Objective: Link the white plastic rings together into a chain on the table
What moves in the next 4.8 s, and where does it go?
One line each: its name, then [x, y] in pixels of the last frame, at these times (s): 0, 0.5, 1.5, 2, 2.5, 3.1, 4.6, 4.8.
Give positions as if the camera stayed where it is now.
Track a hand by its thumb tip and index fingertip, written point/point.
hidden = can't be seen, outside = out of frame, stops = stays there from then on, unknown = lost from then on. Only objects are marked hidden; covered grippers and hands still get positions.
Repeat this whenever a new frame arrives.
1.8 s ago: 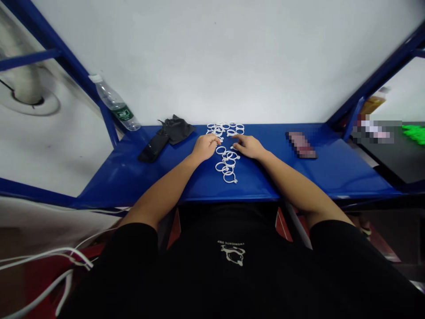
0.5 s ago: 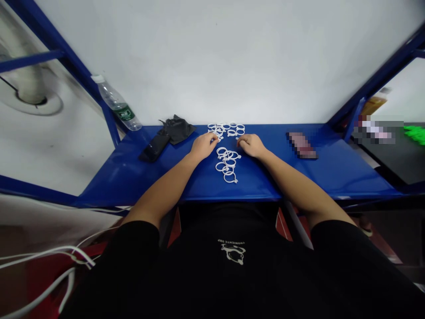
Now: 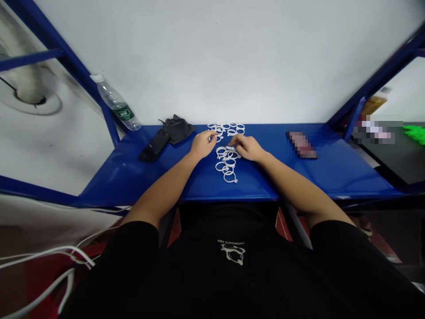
white plastic ring: [240, 132] [240, 134] [239, 140] [239, 139] [239, 141] [233, 144] hidden hidden
left hand: [214, 137]/[218, 135] [216, 142]/[223, 145] [218, 145]/[220, 143] [216, 140]/[220, 138] [214, 143]/[220, 143] [217, 145]/[224, 144] [214, 142]/[217, 141] [214, 142]/[217, 140]
right hand: [237, 147]/[229, 144] [242, 140]/[238, 130] [241, 142]/[235, 137] [240, 142]/[236, 141] [241, 143]/[238, 144] [238, 146]/[231, 138] [238, 140]/[237, 141] [239, 138]/[238, 135]

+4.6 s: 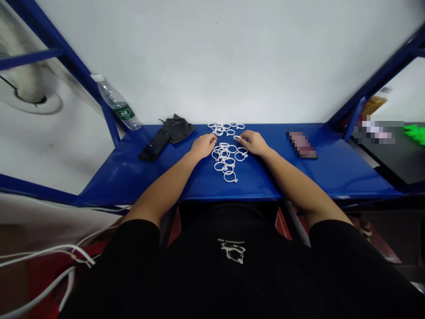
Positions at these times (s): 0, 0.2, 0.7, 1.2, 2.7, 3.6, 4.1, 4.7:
left hand: [214, 141]/[217, 141] [213, 141]/[217, 140] [216, 142]/[222, 141] [215, 142]/[223, 143] [234, 156]/[234, 152] [221, 144]/[225, 139] [218, 136]/[219, 131] [213, 140]/[217, 138]
right hand: [238, 139]/[237, 141] [239, 137]/[238, 135] [239, 139]/[238, 138] [240, 139]/[235, 138] [239, 138]/[235, 125] [230, 141]/[227, 142] [236, 132]/[237, 133] [241, 133]/[239, 136]

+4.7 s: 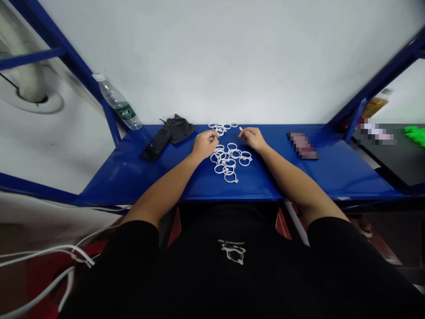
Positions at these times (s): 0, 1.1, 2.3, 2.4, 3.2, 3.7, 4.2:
white plastic ring: hidden hidden [230, 137] [223, 143] [216, 139] [211, 143] [209, 139]
white plastic ring: hidden hidden [232, 137] [233, 139] [239, 134] stops
left hand: [213, 140]/[218, 138] [228, 149]/[229, 144] [226, 144]/[227, 134] [227, 145]/[228, 134] [216, 140]/[216, 131] [216, 132]/[213, 132] [216, 135]/[210, 130]
right hand: [242, 134]/[240, 136] [224, 130]/[225, 126] [227, 136]/[228, 138] [224, 137]/[225, 139] [240, 130]/[237, 126] [241, 130]/[240, 128] [242, 128]/[240, 129]

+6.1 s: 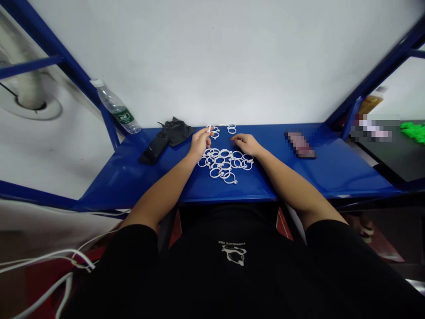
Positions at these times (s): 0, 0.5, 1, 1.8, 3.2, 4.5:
white plastic ring: [210, 129] [210, 130] [211, 131] [226, 151] hidden hidden
left hand: [210, 132]/[213, 128] [211, 132]/[214, 128] [211, 132]/[214, 132] [221, 150]/[227, 149] [221, 143]/[223, 137] [216, 137]/[218, 143]
right hand: [236, 141]/[230, 141] [237, 141]/[230, 142] [237, 141]/[230, 142] [222, 133]/[225, 123] [229, 132]/[227, 131] [232, 147]/[231, 145]

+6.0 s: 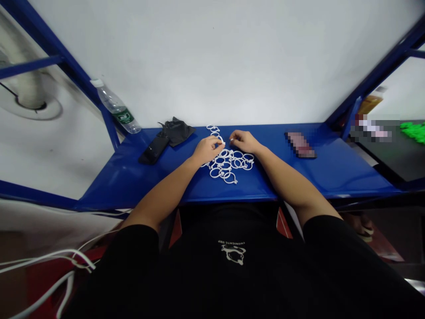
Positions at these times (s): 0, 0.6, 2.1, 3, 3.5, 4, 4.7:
white plastic ring: [211, 128] [211, 128] [211, 128] [211, 128] [211, 128] [211, 128] [226, 131]
white plastic ring: [214, 129] [214, 129] [214, 129] [214, 129] [214, 129] [214, 129] [227, 131]
white plastic ring: [232, 139] [230, 141] [239, 134] [238, 138] [234, 136] hidden hidden
white plastic ring: [214, 135] [215, 135] [211, 138] [214, 138] [216, 139] [218, 143] hidden
left hand: [223, 145]/[222, 147] [216, 141]/[218, 134] [212, 139]/[216, 135] [210, 140]/[217, 140] [209, 139]/[217, 142] [217, 145]/[220, 142] [217, 143]/[218, 142]
right hand: [232, 142]/[229, 141] [231, 139]/[230, 138] [240, 136]/[234, 130] [238, 136]/[235, 140] [237, 137]/[232, 139] [224, 131]/[220, 125] [228, 135]/[227, 135]

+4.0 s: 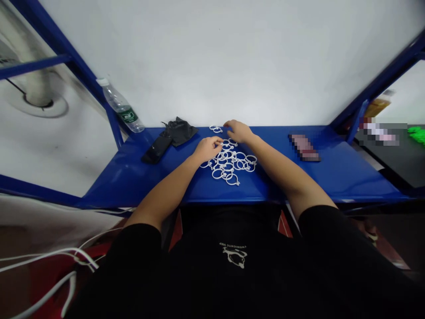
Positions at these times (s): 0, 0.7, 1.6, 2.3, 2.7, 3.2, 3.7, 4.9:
white plastic ring: [213, 128] [228, 131] [232, 136] [239, 127] stops
white plastic ring: [217, 130] [229, 132] [227, 141] [215, 131] [216, 131] [217, 131] [218, 131] [219, 140]
left hand: [219, 145]/[223, 143] [219, 144]/[221, 142] [226, 145]/[226, 139] [213, 136]/[219, 132] [216, 137]/[221, 134] [218, 137]/[224, 133] [214, 136]/[222, 132] [220, 144]/[223, 133]
right hand: [226, 132]/[222, 126] [230, 136]/[229, 136] [223, 135]/[228, 143] [228, 133]/[231, 130] [228, 133]/[230, 131] [230, 128]/[230, 133] stops

